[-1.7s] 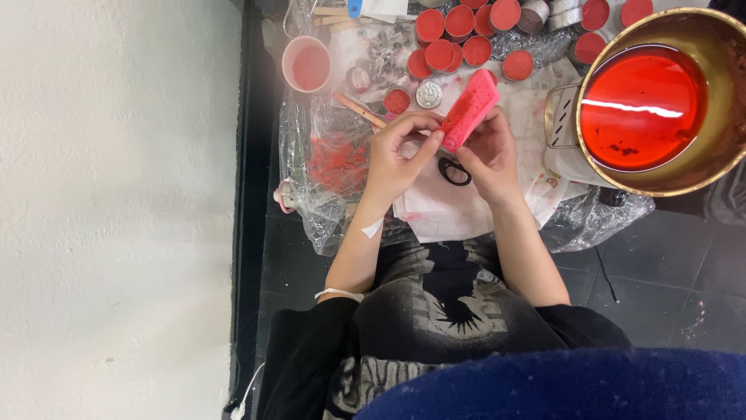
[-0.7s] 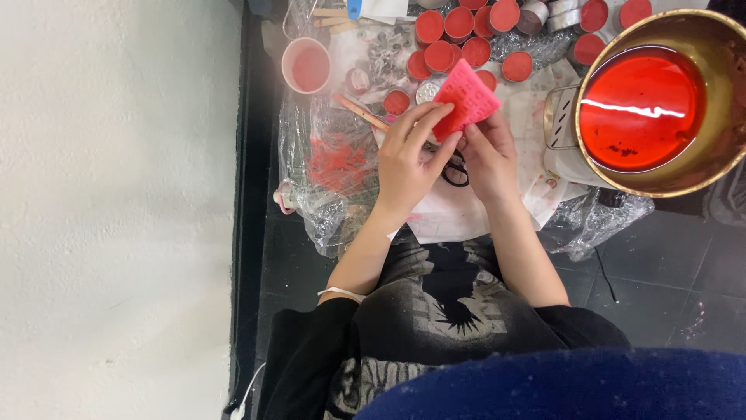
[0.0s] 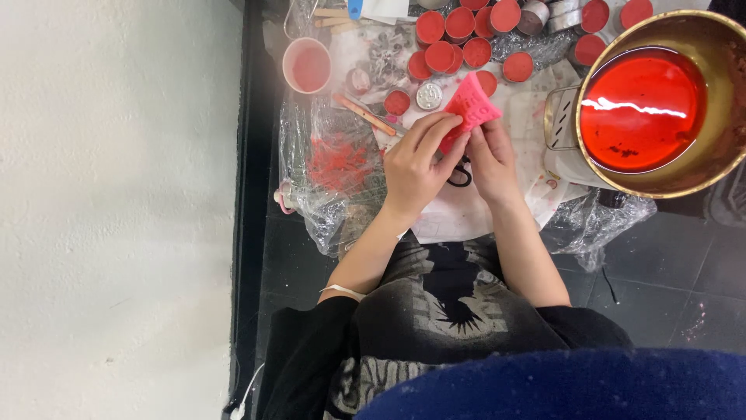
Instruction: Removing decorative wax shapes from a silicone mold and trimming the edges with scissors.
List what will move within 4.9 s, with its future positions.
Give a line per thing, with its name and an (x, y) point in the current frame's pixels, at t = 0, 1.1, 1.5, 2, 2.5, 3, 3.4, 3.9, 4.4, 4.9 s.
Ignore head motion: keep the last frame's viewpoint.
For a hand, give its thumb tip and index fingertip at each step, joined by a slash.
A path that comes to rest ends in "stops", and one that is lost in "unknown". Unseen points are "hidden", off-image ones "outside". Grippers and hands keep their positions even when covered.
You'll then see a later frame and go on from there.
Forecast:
pink silicone mold: (471, 108) (465, 113) (465, 113) (472, 101) (467, 107) (463, 110) (449, 107) (459, 102) (465, 103) (477, 110)
red textured wax piece: (452, 123) (450, 121) (449, 119) (452, 114) (439, 120) (436, 118) (432, 121) (435, 119) (433, 120) (446, 127)
left hand: (465, 134)/(456, 117) (447, 126)/(443, 116) (449, 126)/(443, 118) (453, 141)/(443, 112) (440, 133)/(438, 119) (437, 132)/(433, 113) (438, 128)/(432, 110) (444, 126)/(432, 102) (448, 133)/(434, 106) (458, 135)/(448, 109)
right hand: (475, 128)/(467, 108) (463, 135)/(458, 120) (470, 135)/(463, 112) (473, 126)/(471, 108) (460, 128)/(460, 111) (465, 125)/(460, 110) (443, 139)/(454, 104) (467, 120)/(465, 97) (468, 123)/(466, 99) (475, 115)/(469, 106)

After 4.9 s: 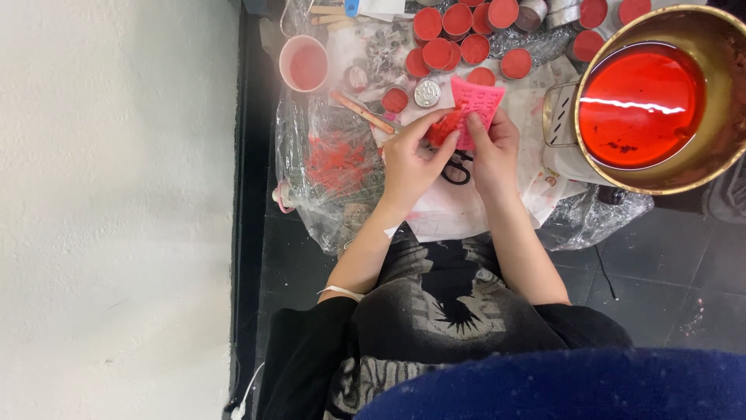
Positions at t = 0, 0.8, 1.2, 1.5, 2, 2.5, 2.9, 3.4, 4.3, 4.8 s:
pink silicone mold: (476, 110) (468, 120) (466, 123) (464, 124) (465, 122) (472, 118) (471, 118) (470, 118) (470, 123) (469, 126)
red textured wax piece: (444, 127) (439, 133) (433, 136) (431, 135) (427, 127) (439, 127) (433, 124) (431, 124) (426, 133) (424, 130)
left hand: (456, 135)/(446, 109) (453, 129)/(443, 110) (453, 128)/(441, 114) (446, 125)/(438, 112) (441, 123)/(437, 112) (454, 138)/(443, 113) (440, 131)/(433, 111) (436, 130)/(432, 112) (447, 126)/(441, 110) (444, 128)/(441, 112)
right hand: (473, 115)/(467, 106) (468, 122)/(461, 115) (462, 127)/(459, 117) (461, 127)/(458, 115) (468, 123)/(463, 114) (478, 117)/(470, 107) (483, 114)/(474, 101) (467, 123)/(469, 102) (461, 127)/(453, 114) (459, 128)/(454, 114)

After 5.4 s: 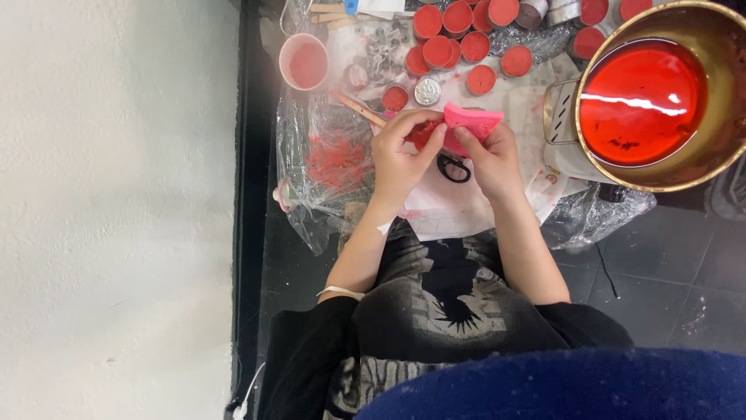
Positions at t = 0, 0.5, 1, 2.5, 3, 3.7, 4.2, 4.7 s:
pink silicone mold: (470, 127) (464, 126) (467, 122) (470, 121) (478, 118) (479, 110) (480, 109) (484, 107)
red textured wax piece: (422, 133) (417, 136) (424, 134) (428, 130) (436, 123) stops
right hand: (459, 130)/(454, 118) (455, 129)/(452, 117) (460, 124)/(458, 113) (462, 124)/(462, 112) (471, 119)/(471, 104) (462, 123)/(470, 104) (457, 131)/(469, 103) (464, 127)/(471, 103)

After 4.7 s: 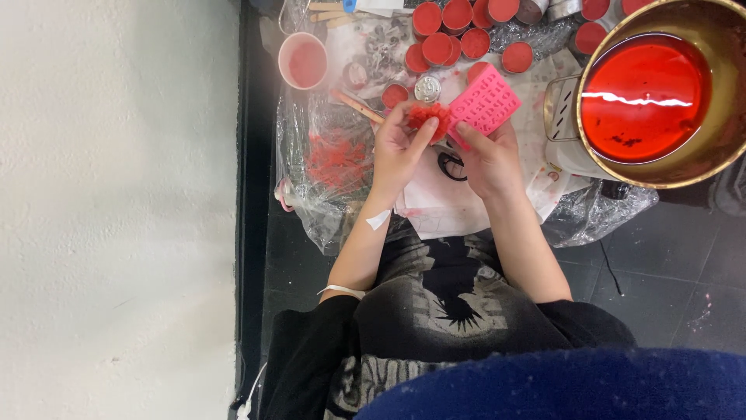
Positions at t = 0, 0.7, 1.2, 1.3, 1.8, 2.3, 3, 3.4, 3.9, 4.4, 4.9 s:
pink silicone mold: (484, 105) (485, 104) (457, 119) (465, 106) (474, 93) stops
red textured wax piece: (429, 121) (427, 122) (409, 122) (411, 123) (425, 129) (434, 132) (452, 115) (460, 110) (460, 109) (462, 109) (455, 112)
black-handled scissors: (442, 150) (442, 150) (442, 150) (442, 150) (442, 150) (442, 150) (442, 150) (442, 150) (432, 158) stops
wax-stained wooden stick: (361, 107) (361, 107) (361, 107) (361, 107) (361, 107) (361, 107) (361, 107) (361, 107) (348, 124) stops
left hand: (433, 121)/(431, 107) (427, 122)/(426, 107) (410, 123)/(405, 107) (411, 122)/(406, 105) (422, 129)/(426, 110) (420, 126)/(425, 105) (405, 115)/(408, 96) (411, 127)/(412, 118) (398, 142)/(394, 136) (408, 132)/(406, 131) (395, 102)/(395, 95)
right hand: (463, 125)/(471, 100) (466, 122)/(477, 93) (442, 136)/(482, 80) (446, 130)/(484, 79) (445, 133)/(444, 125) (450, 131)/(450, 118) (469, 116)/(471, 106) (476, 112)/(479, 101) (476, 112)/(480, 102) (477, 113)/(481, 102) (471, 114)/(474, 105)

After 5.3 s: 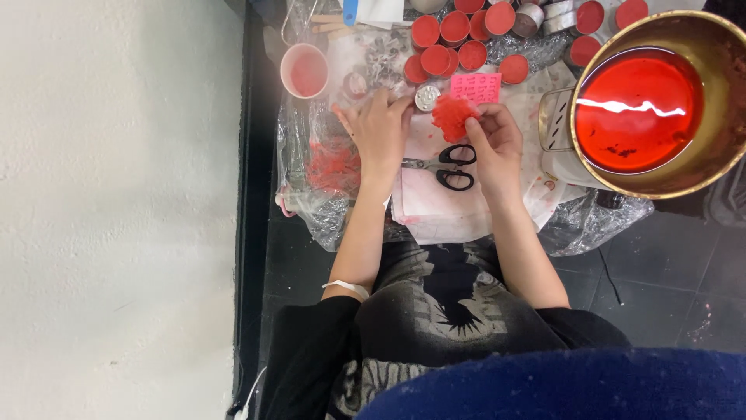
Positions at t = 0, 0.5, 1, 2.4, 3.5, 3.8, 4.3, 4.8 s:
red textured wax piece: (455, 118) (455, 115) (450, 116) (426, 144) (360, 121) (391, 135) (412, 142) (424, 128)
left hand: (407, 111)/(408, 106) (315, 74)/(301, 63) (442, 130)/(440, 112) (425, 144)/(439, 122) (355, 114)/(353, 102) (394, 124)/(396, 116) (415, 132)/(418, 108) (423, 143)/(403, 79)
right hand: (471, 119)/(473, 112) (470, 120)/(473, 112) (466, 127)/(474, 115) (455, 138)/(453, 131) (377, 96)/(371, 97) (416, 121)/(414, 119) (433, 133)/(431, 126) (449, 129)/(450, 122)

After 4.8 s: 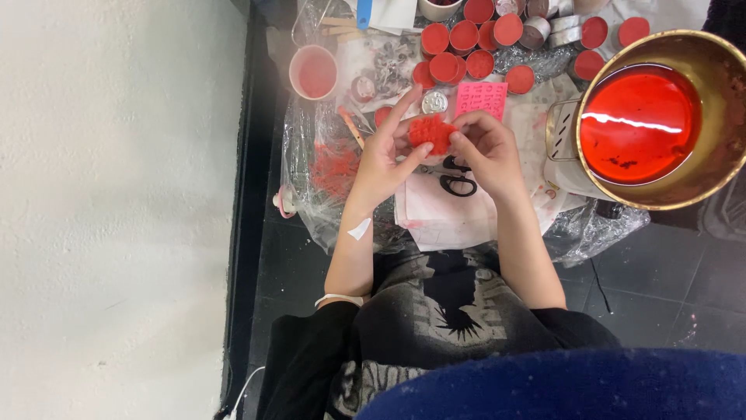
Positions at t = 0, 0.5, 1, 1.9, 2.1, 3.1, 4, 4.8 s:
red textured wax piece: (430, 134) (429, 144) (426, 144) (430, 148) (432, 147) (426, 140) (403, 133) (429, 112)
left hand: (429, 149)/(412, 86) (436, 153)/(429, 97) (434, 145)/(430, 119) (432, 142)/(431, 120) (434, 140)/(432, 118) (445, 141)/(443, 117) (372, 107)/(361, 90) (421, 133)/(417, 120)
right hand: (454, 136)/(455, 129) (447, 142)/(450, 127) (445, 142)/(447, 134) (445, 142)/(446, 134) (447, 143)/(448, 135) (453, 132)/(447, 127) (414, 148)/(417, 133) (441, 141)/(442, 134)

